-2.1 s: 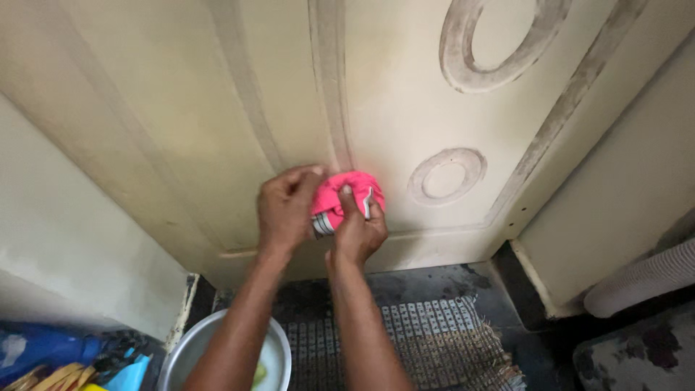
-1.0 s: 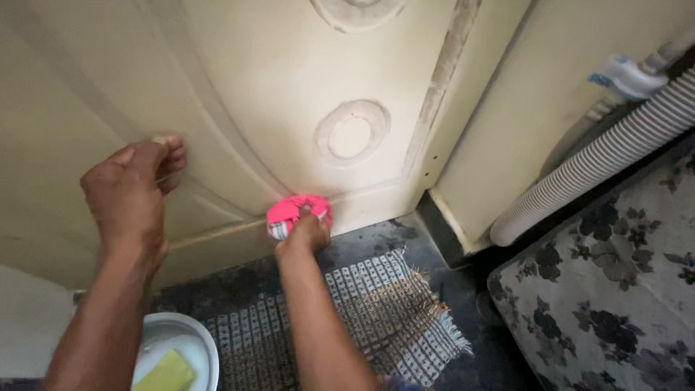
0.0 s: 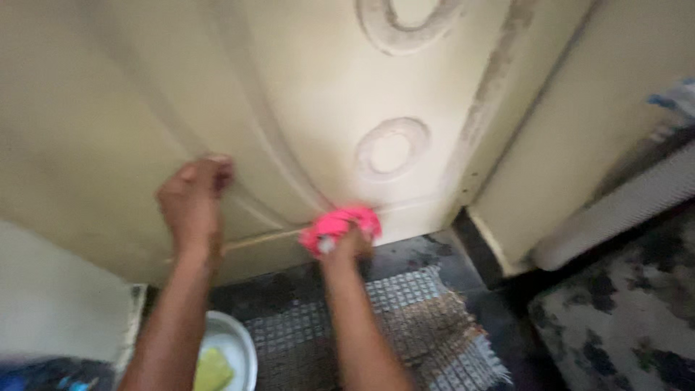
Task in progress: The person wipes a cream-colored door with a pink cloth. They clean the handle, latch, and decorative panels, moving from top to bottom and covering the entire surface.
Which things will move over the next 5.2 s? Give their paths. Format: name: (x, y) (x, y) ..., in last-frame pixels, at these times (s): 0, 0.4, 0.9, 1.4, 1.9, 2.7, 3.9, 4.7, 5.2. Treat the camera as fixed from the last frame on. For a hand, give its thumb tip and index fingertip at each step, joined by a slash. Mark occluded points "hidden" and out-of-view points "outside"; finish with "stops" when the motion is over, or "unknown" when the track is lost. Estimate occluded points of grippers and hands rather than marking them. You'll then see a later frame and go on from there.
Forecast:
pink cloth with striped trim: (341, 228) (255, 228) (263, 230) (295, 230) (288, 207) (268, 183) (281, 175) (299, 204) (285, 177)
left hand: (210, 167)/(222, 174) (181, 165)/(205, 173) (170, 180)/(190, 183) (188, 174)/(199, 186) (192, 167)/(200, 164) (235, 186)/(240, 187) (265, 163)/(265, 182) (281, 187)/(281, 205) (268, 164)/(259, 186)
right hand: (348, 196)/(357, 193) (258, 218)/(264, 214) (253, 215)/(260, 206) (287, 202)/(278, 203) (293, 189)/(296, 182) (260, 172)/(267, 171) (308, 178)/(304, 176) (312, 198)/(313, 208) (301, 185)/(298, 195)

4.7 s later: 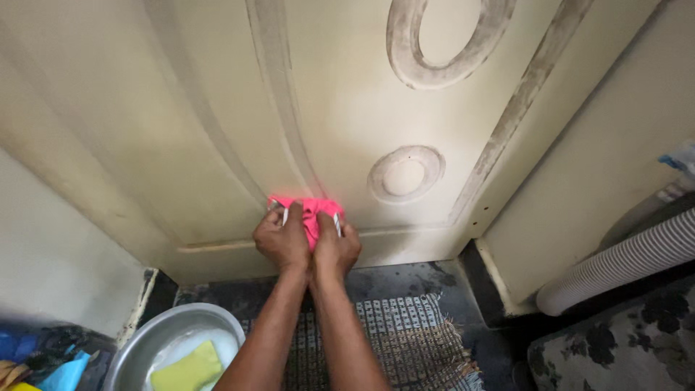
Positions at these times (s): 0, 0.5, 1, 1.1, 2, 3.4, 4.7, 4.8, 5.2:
pink cloth with striped trim: (308, 216) (299, 189) (298, 181) (295, 180) (289, 198) (228, 210) (173, 219) (144, 196) (169, 239)
left hand: (294, 198)/(291, 215) (285, 176)/(274, 195) (293, 174)/(289, 190) (288, 172)/(284, 189) (278, 185)/(275, 189) (204, 206)/(208, 214) (151, 214)/(153, 213) (126, 204)/(134, 200) (132, 245)/(147, 235)
right hand: (322, 212)/(321, 222) (313, 198)/(309, 207) (319, 198)/(323, 203) (314, 197)/(318, 203) (302, 204)/(300, 206) (229, 219)/(236, 216) (183, 222)/(191, 227) (158, 208)/(171, 213) (126, 249)/(140, 239)

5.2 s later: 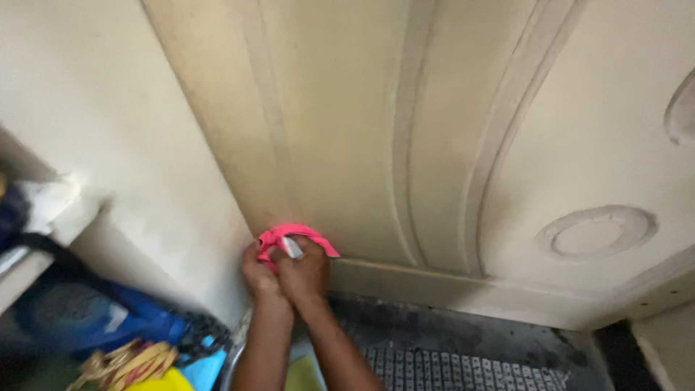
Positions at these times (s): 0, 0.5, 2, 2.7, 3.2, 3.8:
pink cloth with striped trim: (291, 240) (265, 202) (338, 142) (383, 241) (316, 250) (279, 149)
left hand: (252, 236)/(265, 229) (235, 203)/(246, 196) (319, 182)/(316, 183) (366, 237)/(362, 233) (294, 257)/(298, 254) (317, 132)/(287, 113)
right hand: (267, 248)/(277, 239) (251, 217)/(258, 199) (341, 190)/(338, 172) (386, 250)/(391, 241) (320, 274)/(308, 257) (322, 206)/(315, 164)

